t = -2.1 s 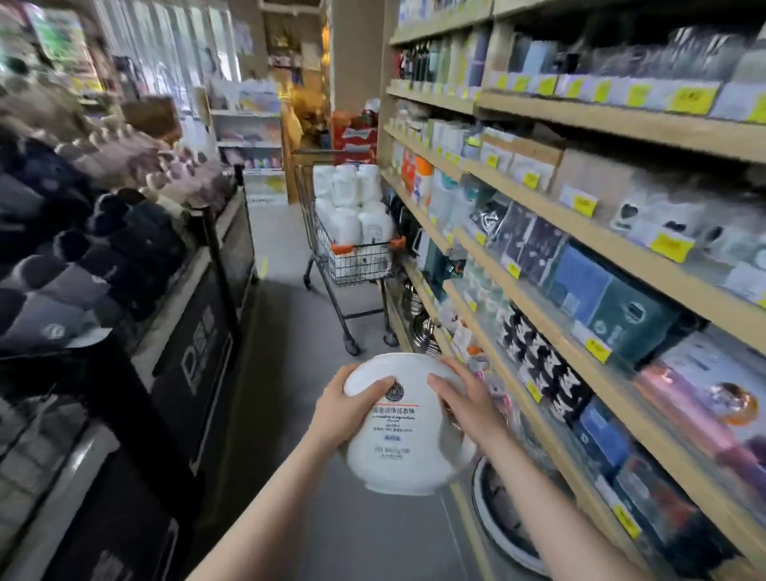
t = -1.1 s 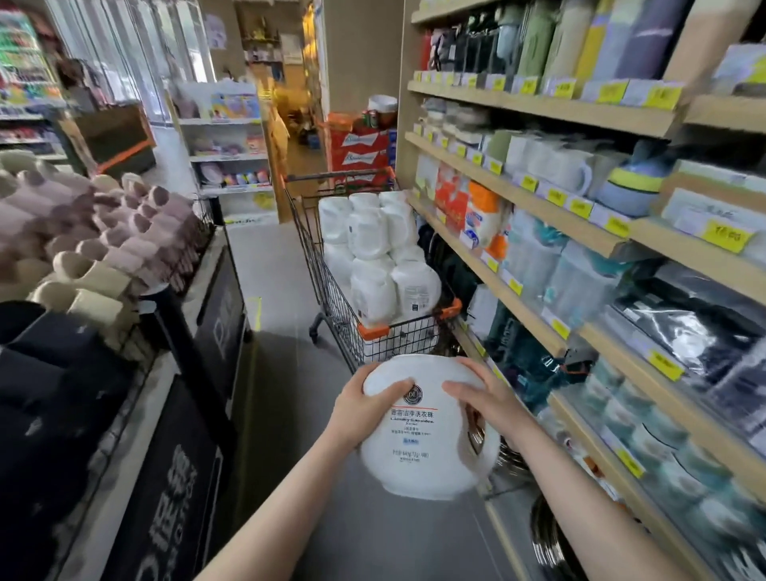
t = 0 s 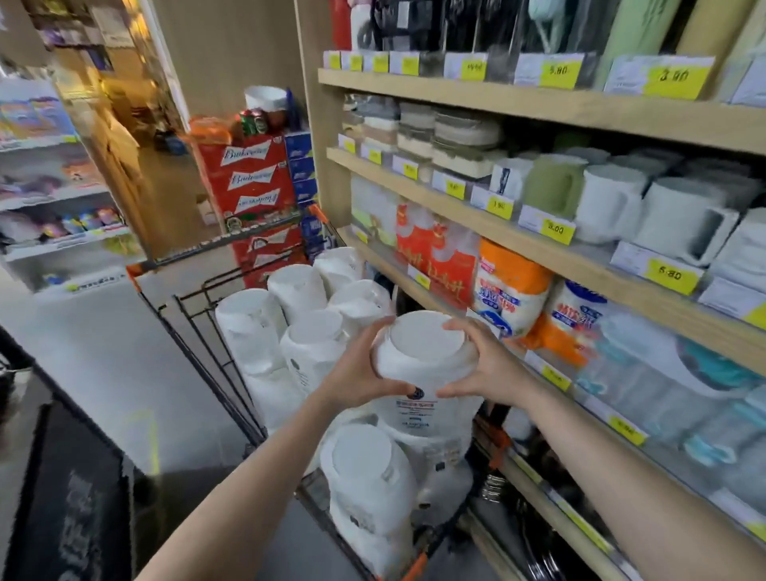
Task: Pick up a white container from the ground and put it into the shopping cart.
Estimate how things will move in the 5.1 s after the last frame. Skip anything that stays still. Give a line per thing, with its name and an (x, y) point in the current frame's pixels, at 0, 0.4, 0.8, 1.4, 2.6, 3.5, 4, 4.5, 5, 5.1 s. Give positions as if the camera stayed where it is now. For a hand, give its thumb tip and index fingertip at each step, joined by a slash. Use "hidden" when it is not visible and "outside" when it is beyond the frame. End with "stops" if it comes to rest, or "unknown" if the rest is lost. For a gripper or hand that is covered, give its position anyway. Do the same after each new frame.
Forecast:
white plastic detergent jug with handle: (425, 374) (419, 356) (412, 353) (391, 351) hidden hidden hidden hidden hidden hidden
left hand: (418, 386)/(394, 321) (414, 379)/(396, 324) (409, 345)/(387, 318) (339, 344)/(333, 316) outside unknown
right hand: (435, 389)/(439, 325) (426, 384)/(433, 332) (427, 374)/(423, 324) (404, 360)/(406, 315) outside unknown

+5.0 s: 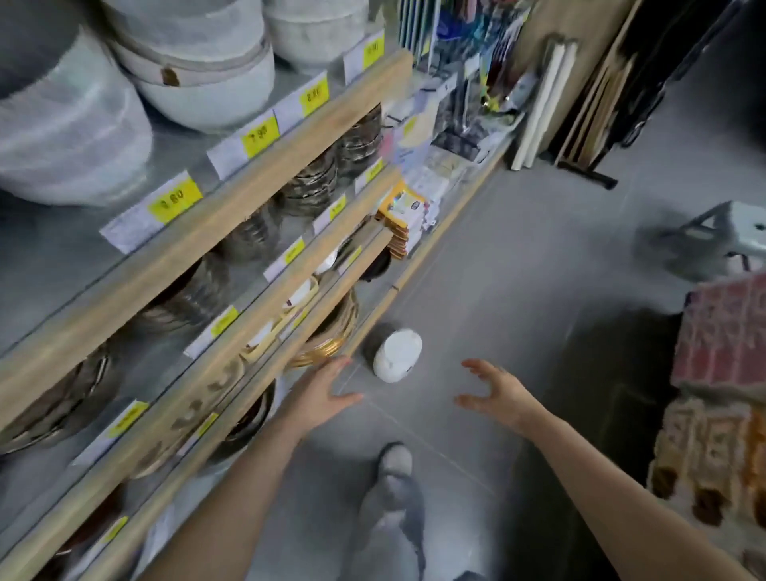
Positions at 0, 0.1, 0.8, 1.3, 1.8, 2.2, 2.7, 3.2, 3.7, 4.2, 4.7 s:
white plastic detergent jug with handle: (397, 356) (397, 356) (397, 352) (390, 341) (362, 382) outside hidden hidden hidden hidden hidden
left hand: (366, 395)/(351, 357) (380, 369)/(366, 335) (409, 368)/(389, 336) (400, 357)/(372, 315) (377, 394)/(287, 375) outside unknown
right hand: (454, 401)/(461, 364) (448, 376)/(452, 342) (411, 364)/(395, 328) (407, 343)/(385, 305) (386, 369)/(318, 308) outside unknown

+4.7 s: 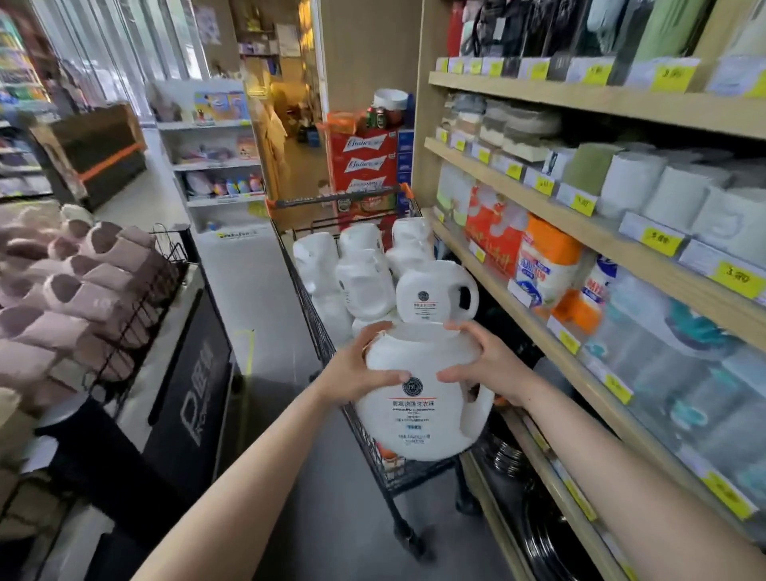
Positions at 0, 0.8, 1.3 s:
white plastic detergent jug with handle: (421, 391) (384, 311) (376, 306)
left hand: (411, 376)/(393, 327) (364, 321)/(387, 277) (359, 295)/(379, 271)
right hand: (437, 377)/(439, 329) (373, 325)/(401, 292) (376, 314)/(404, 286)

